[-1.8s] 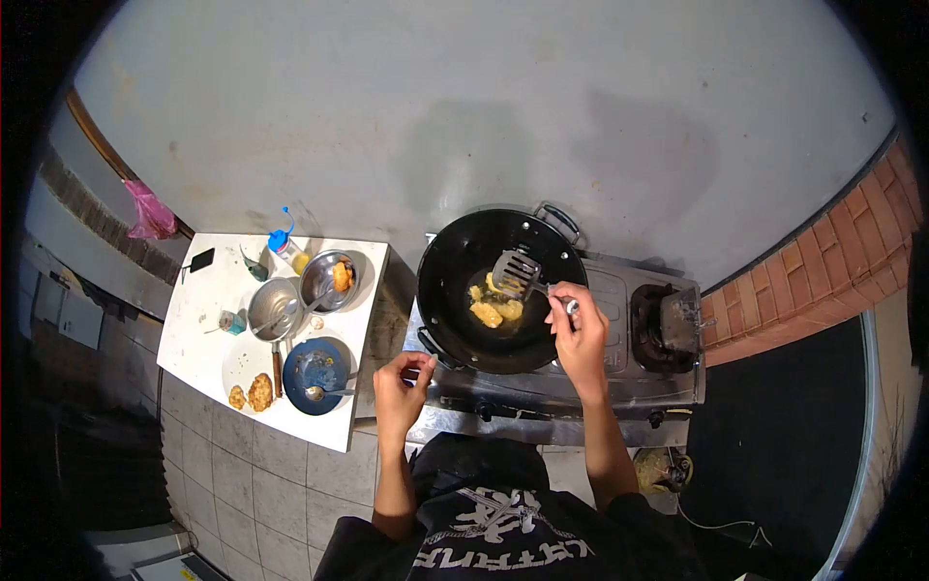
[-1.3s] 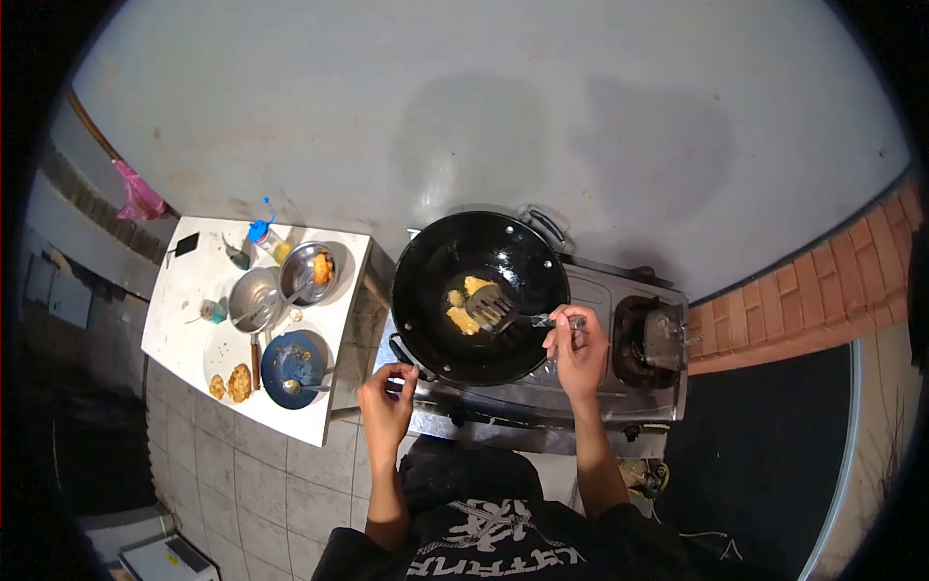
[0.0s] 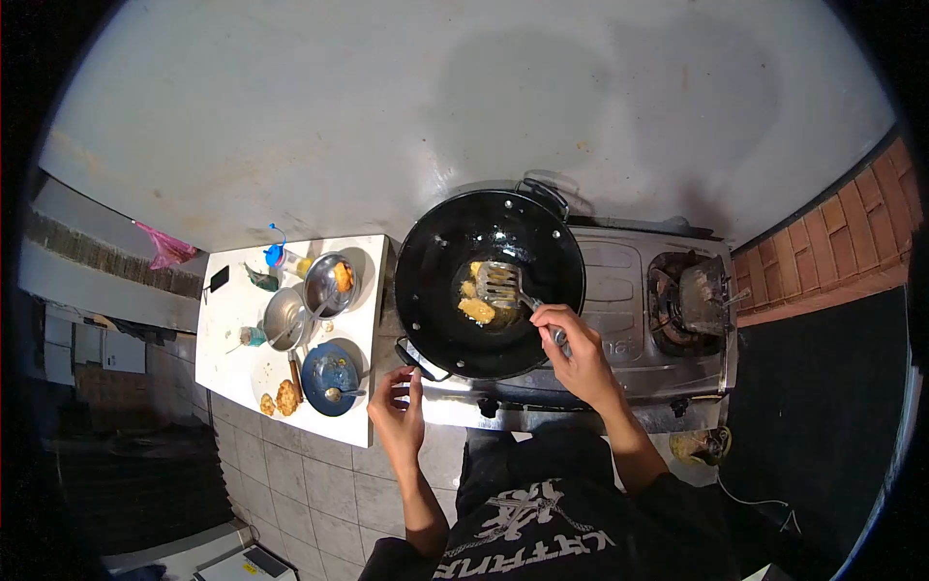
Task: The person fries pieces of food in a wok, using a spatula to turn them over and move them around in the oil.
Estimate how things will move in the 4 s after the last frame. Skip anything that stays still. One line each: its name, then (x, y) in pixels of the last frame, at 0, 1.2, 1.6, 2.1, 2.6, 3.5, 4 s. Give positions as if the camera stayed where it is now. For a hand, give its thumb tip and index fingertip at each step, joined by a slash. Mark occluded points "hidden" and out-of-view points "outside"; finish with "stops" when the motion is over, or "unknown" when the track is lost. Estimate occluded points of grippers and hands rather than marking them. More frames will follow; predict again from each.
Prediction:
slotted metal spatula: (515, 293) (528, 305) (510, 304) (525, 290) (515, 294) (508, 305) (483, 337)
golden fritter piece: (476, 309) (476, 309) (479, 311) (485, 309) (488, 303) (461, 316) (428, 324)
right hand: (541, 333)/(541, 317) (563, 320)/(561, 312) (552, 303)/(550, 299) (578, 293)/(574, 286) (562, 293)/(558, 291) (554, 312)/(550, 310) (537, 352)/(537, 349)

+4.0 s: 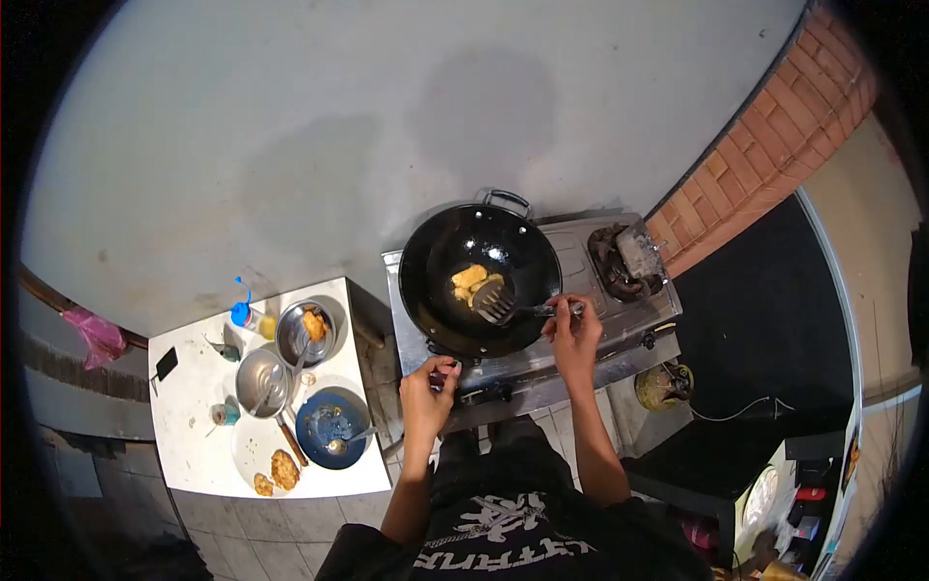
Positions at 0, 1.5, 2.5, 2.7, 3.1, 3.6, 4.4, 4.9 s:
slotted metal spatula: (512, 306) (516, 288) (518, 273) (517, 269) (510, 272) (505, 295) (507, 301) (504, 306)
golden fritter piece: (482, 298) (489, 291) (506, 278) (506, 276) (506, 281) (507, 274) stops
small fritter piece: (462, 293) (462, 293) (462, 293) (462, 293) (462, 293) (470, 312) (465, 316) (465, 319)
right hand: (561, 301)/(557, 300) (551, 276)/(547, 277) (535, 279)/(535, 270) (535, 280)/(536, 269) (526, 299)/(526, 282) (524, 322)/(526, 307) (533, 315)/(532, 308) (523, 334)/(527, 320)

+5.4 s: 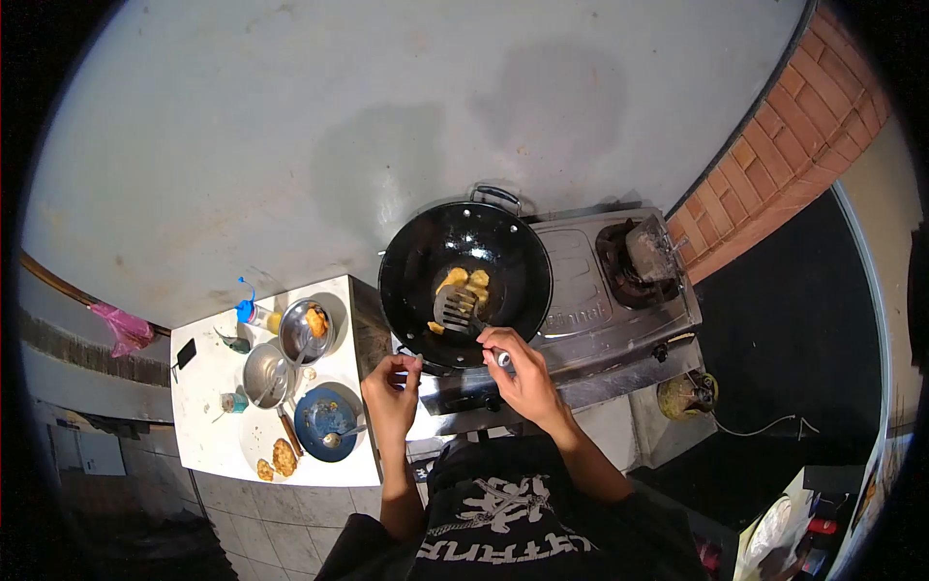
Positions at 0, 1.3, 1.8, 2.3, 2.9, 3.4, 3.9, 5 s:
slotted metal spatula: (466, 318) (493, 309) (493, 294) (478, 298) (479, 297) (492, 293) stops
small fritter piece: (436, 327) (436, 327) (436, 327) (448, 318) (455, 314) stops
left hand: (419, 360)/(413, 364) (434, 367)/(427, 373) (437, 371)/(431, 377) (426, 376)/(421, 382) (431, 367)/(424, 371) (434, 374)/(427, 375) (432, 376)/(421, 375) (430, 375)/(417, 371)
right hand: (489, 353)/(487, 342) (504, 337)/(507, 327) (506, 316)/(509, 306) (503, 320)/(503, 311) (505, 328)/(505, 314) (512, 323)/(514, 310) stops

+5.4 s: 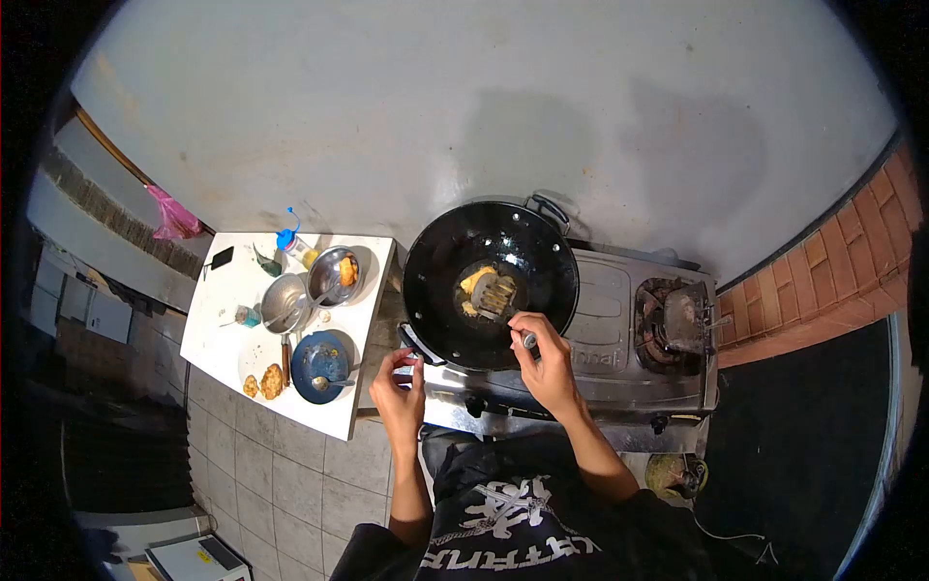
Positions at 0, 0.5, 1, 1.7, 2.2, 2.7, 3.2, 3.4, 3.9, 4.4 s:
slotted metal spatula: (502, 305) (501, 303) (493, 302) (481, 302) (476, 305) (495, 301) (507, 305) (512, 305) (503, 289) (498, 285)
golden fritter piece: (505, 285) (502, 284) (499, 284) (496, 287) (496, 287) (479, 299) stops
right hand: (512, 337)/(517, 327) (508, 333)/(513, 323) (503, 334)/(508, 323) (487, 344)/(491, 333) (477, 356)/(478, 344) (511, 349)/(508, 340) (522, 345)/(522, 333) (527, 338)/(527, 330) (515, 317)/(516, 307) (504, 315)/(505, 306)

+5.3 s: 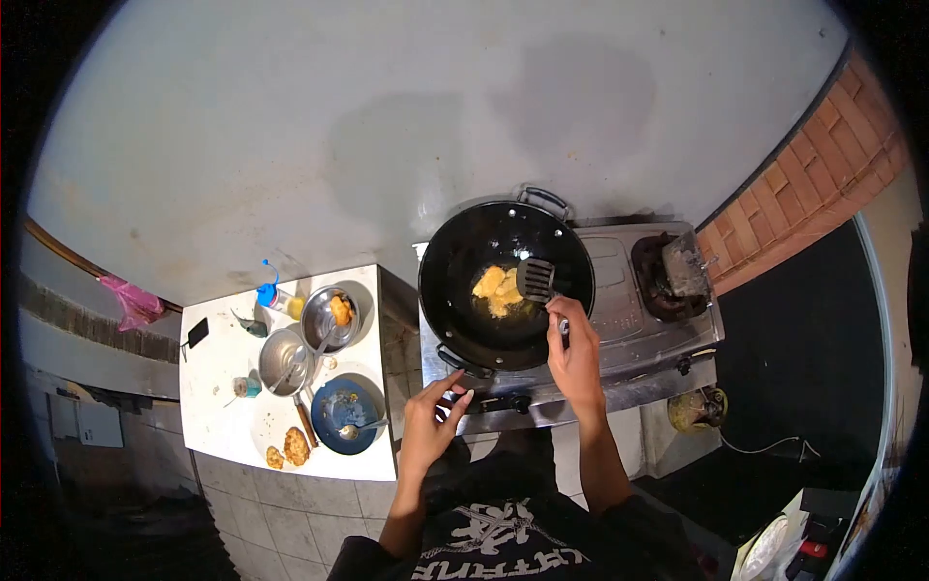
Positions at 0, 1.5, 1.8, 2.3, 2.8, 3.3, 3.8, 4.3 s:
slotted metal spatula: (541, 290) (520, 290) (533, 295) (539, 285) (550, 291) (569, 294) (559, 294) (558, 296)
left hand: (467, 397)/(462, 372) (460, 385)/(455, 375) (464, 384)/(458, 372) (465, 377)/(458, 366) (475, 368)/(467, 367) (482, 368)/(474, 366) (478, 368)/(469, 371) (477, 374)/(467, 372)
right hand: (553, 317)/(554, 306) (548, 326)/(545, 315) (554, 327)/(551, 316) (553, 309)/(554, 298) (561, 317)/(563, 305) (586, 314)/(589, 305) (577, 314)/(578, 304) (563, 304)/(568, 292)

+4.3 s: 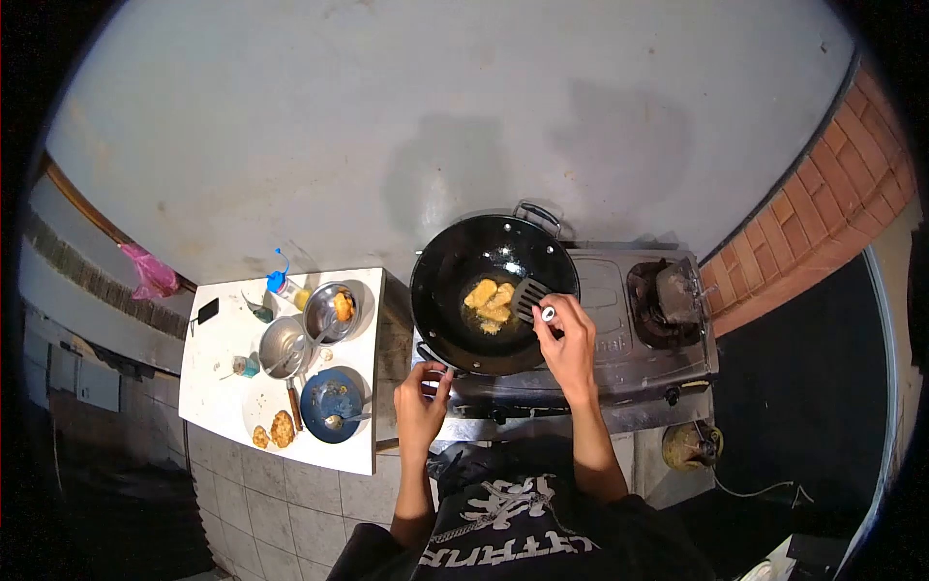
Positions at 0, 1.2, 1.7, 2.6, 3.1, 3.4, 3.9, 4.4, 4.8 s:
slotted metal spatula: (533, 304) (544, 277) (548, 273) (540, 278) (529, 285) (518, 292) (532, 280) (529, 298) (527, 301)
golden fritter piece: (495, 312) (495, 312) (495, 312) (495, 312) (495, 312) (495, 309) (514, 305) (510, 311) (511, 312)
left hand: (450, 372)/(442, 369) (452, 359)/(445, 360) (438, 364)/(431, 365) (432, 369)/(421, 362) (427, 370)/(418, 365) (430, 367)/(421, 364) (428, 367)/(420, 366) (430, 374)/(420, 371) (435, 372)/(423, 367)
right hand: (537, 312)/(543, 300) (549, 288)/(556, 278) (554, 297)/(557, 283) (557, 308)/(556, 294) (549, 292)/(551, 284) (544, 291)/(546, 286) (555, 284)/(559, 279) (554, 293)/(556, 289) (552, 297)/(554, 292)

